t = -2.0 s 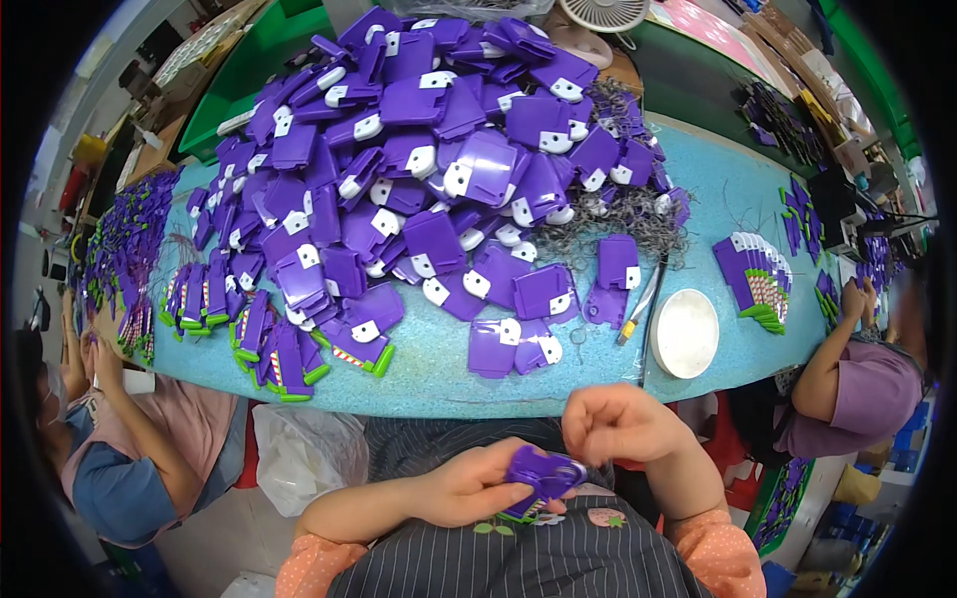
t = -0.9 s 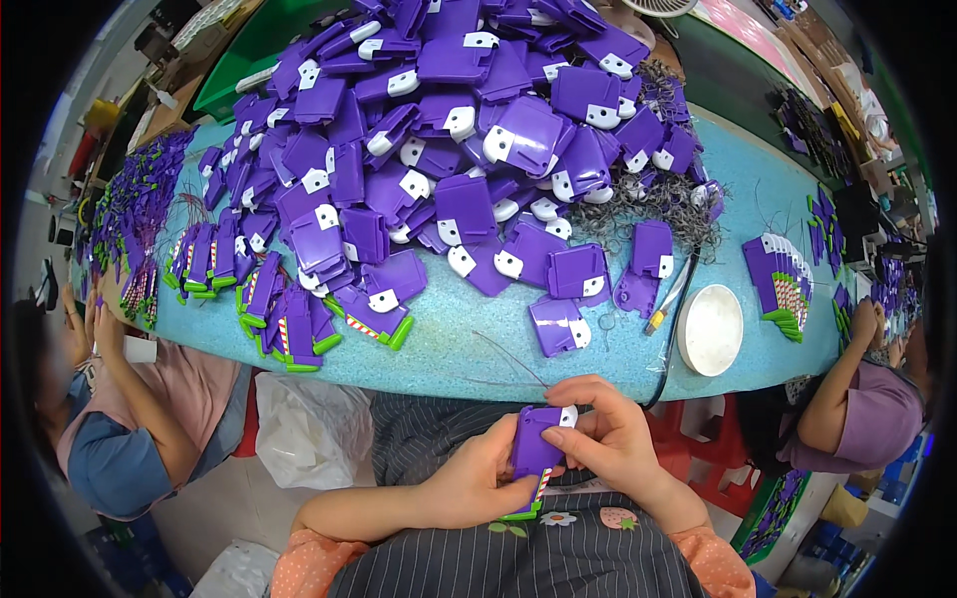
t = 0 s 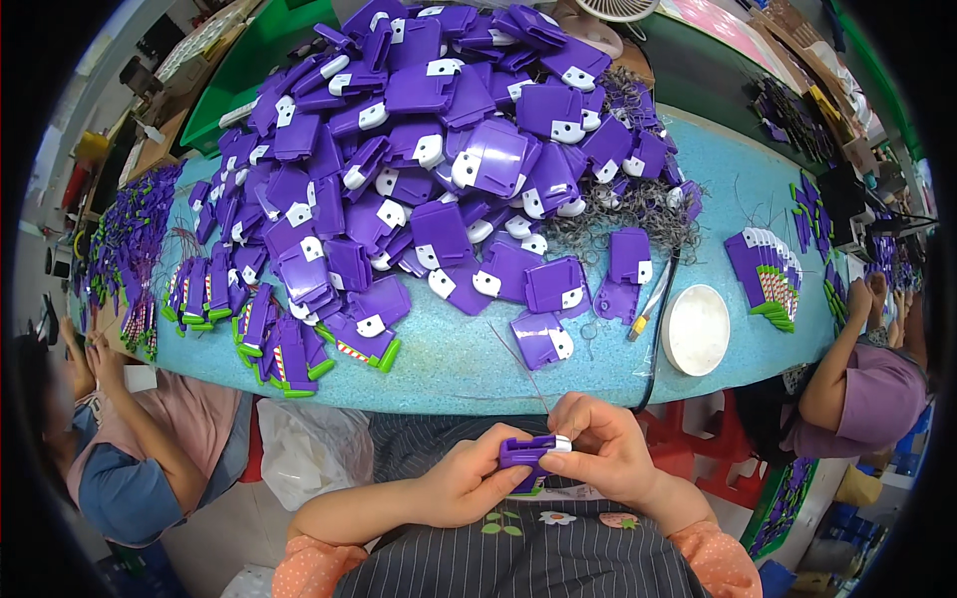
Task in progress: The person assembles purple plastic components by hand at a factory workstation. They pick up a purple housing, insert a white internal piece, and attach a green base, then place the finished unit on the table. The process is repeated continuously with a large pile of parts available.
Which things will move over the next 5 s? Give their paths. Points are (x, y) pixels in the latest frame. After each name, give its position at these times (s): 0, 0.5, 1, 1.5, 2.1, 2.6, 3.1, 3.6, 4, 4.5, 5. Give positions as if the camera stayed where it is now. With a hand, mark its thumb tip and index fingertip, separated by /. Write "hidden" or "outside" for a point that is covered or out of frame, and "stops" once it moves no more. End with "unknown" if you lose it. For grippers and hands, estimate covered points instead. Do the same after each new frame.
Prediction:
purple toy blade with green base: (526, 472) (538, 426) (538, 429) (550, 449) (559, 457) (656, 400) (775, 281) hidden hidden hidden hidden
purple housing with white corner: (534, 450) (493, 390) (504, 397) (554, 440) (560, 448) (674, 378) (776, 259) hidden hidden hidden hidden
purple toy blade with green base: (357, 341) (357, 341) (357, 341) (357, 341) (357, 341) (357, 341) (357, 341) (357, 341) (342, 338) (615, 361) (460, 390)
purple housing with white corner: (556, 286) (556, 286) (556, 286) (556, 286) (556, 286) (556, 286) (553, 301) (478, 411) (489, 363) stops
purple toy blade with green base: hidden hidden hidden hidden hidden hidden hidden hidden hidden (366, 368) (392, 359)
purple toy blade with green base: (293, 357) (293, 357) (293, 357) (293, 357) (293, 357) (293, 357) (293, 357) (293, 357) (294, 362) (323, 357) (323, 357)
left hand: (523, 470)/(530, 443) (491, 405)/(493, 384) (503, 403)/(503, 391) (546, 448)/(544, 416) (558, 452)/(578, 419) (570, 408)/(571, 336) (535, 333)/(525, 301) (458, 431)/(460, 378) (293, 352)/(288, 349) (442, 377)/(430, 369) (440, 376)/(472, 352)
right hand: (548, 462)/(566, 449) (559, 441)/(571, 419) (547, 431)/(544, 427) (565, 442)/(553, 423) (571, 446)/(560, 430) (670, 383)/(678, 369) (750, 269)/(771, 255) (484, 445)/(482, 374) (411, 380)/(377, 350) (637, 414)/(639, 363) (515, 455)/(508, 427)

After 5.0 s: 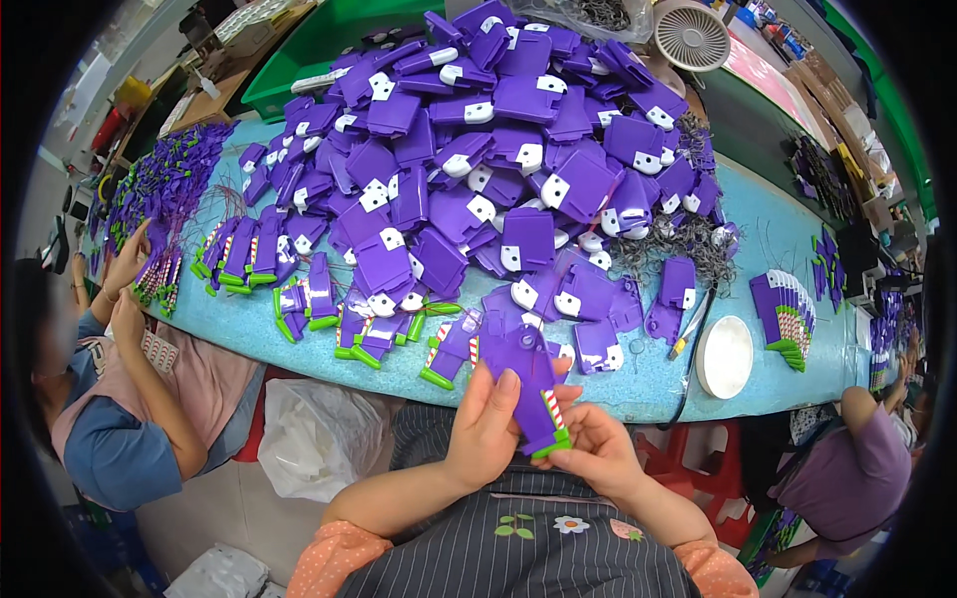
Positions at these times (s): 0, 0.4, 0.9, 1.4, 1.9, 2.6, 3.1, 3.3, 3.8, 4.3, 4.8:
purple toy blade with green base: (526, 383) (552, 441) (549, 435) (556, 427) (546, 425) (563, 418) (574, 430) (568, 429) (601, 434) (599, 445) (530, 467)
thin wire torsion spring: (636, 348) (636, 348) (636, 348) (636, 348) (636, 348) (636, 348) (641, 350) (722, 363) (727, 385) (622, 428) (535, 438)
left hand: (504, 369)/(534, 350) (543, 457)/(545, 433) (544, 438)/(560, 413) (556, 445)/(560, 415) (543, 423)/(549, 394) (557, 431)/(559, 393) (562, 436)/(572, 403) (557, 436)/(568, 401) (588, 444)/(604, 410) (585, 461)/(606, 430) (518, 481)/(534, 438)
right hand: (560, 455)/(554, 428) (623, 339)/(602, 319) (584, 416)/(591, 407) (580, 414)/(590, 400) (569, 422)/(573, 377) (566, 423)/(564, 403) (635, 352)/(647, 345) (733, 374)/(734, 375) (724, 403)/(727, 404) (637, 430)/(640, 425) (555, 376)/(565, 353)

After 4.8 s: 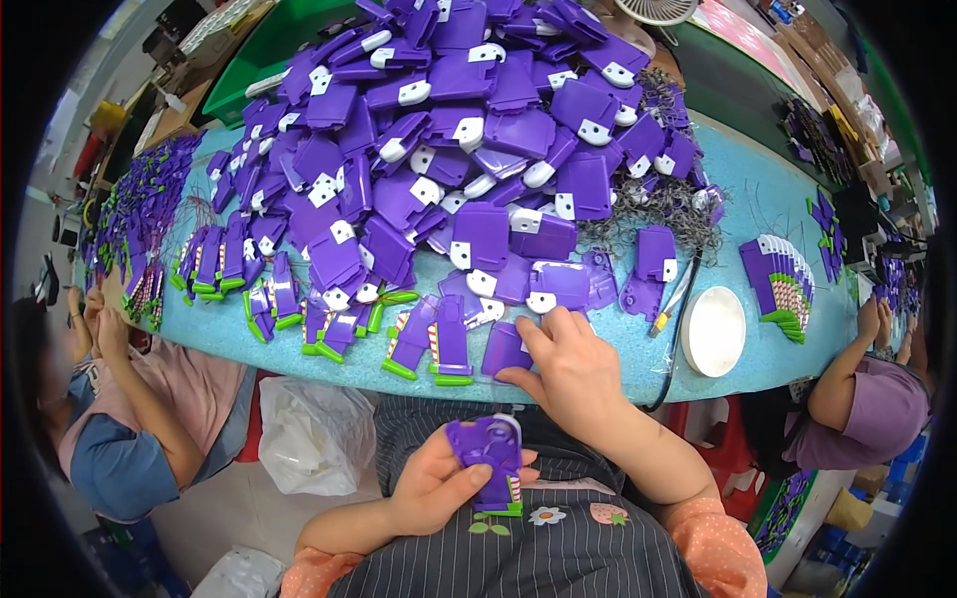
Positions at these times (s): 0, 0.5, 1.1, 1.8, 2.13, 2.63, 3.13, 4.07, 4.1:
purple toy blade with green base: (490, 462) (517, 472) (530, 473) (566, 427) (561, 438) (568, 419) (784, 299) stops
purple housing with white corner: (508, 350) (537, 433) (548, 437) (542, 407) (534, 412) (574, 411) (780, 275) (768, 267) (768, 267)
purple housing with white corner: (569, 334) (569, 334) (569, 334) (569, 334) (569, 334) (569, 334) (569, 334) (594, 353) (589, 355)
left hand: (484, 474)/(501, 429) (528, 474)/(547, 422) (540, 458)/(547, 434) (540, 425)/(542, 398) (530, 422)/(532, 402) (570, 437)/(564, 399) (555, 362)/(583, 338) (420, 360)/(430, 339) (389, 344)/(400, 328)
right hand: (526, 361)/(534, 336) (557, 434)/(550, 405) (569, 428)/(574, 391) (572, 439)/(583, 411) (562, 457)/(565, 445) (577, 436)/(581, 419) (768, 271)/(781, 268) (562, 404)/(601, 334) (560, 398)/(595, 328)

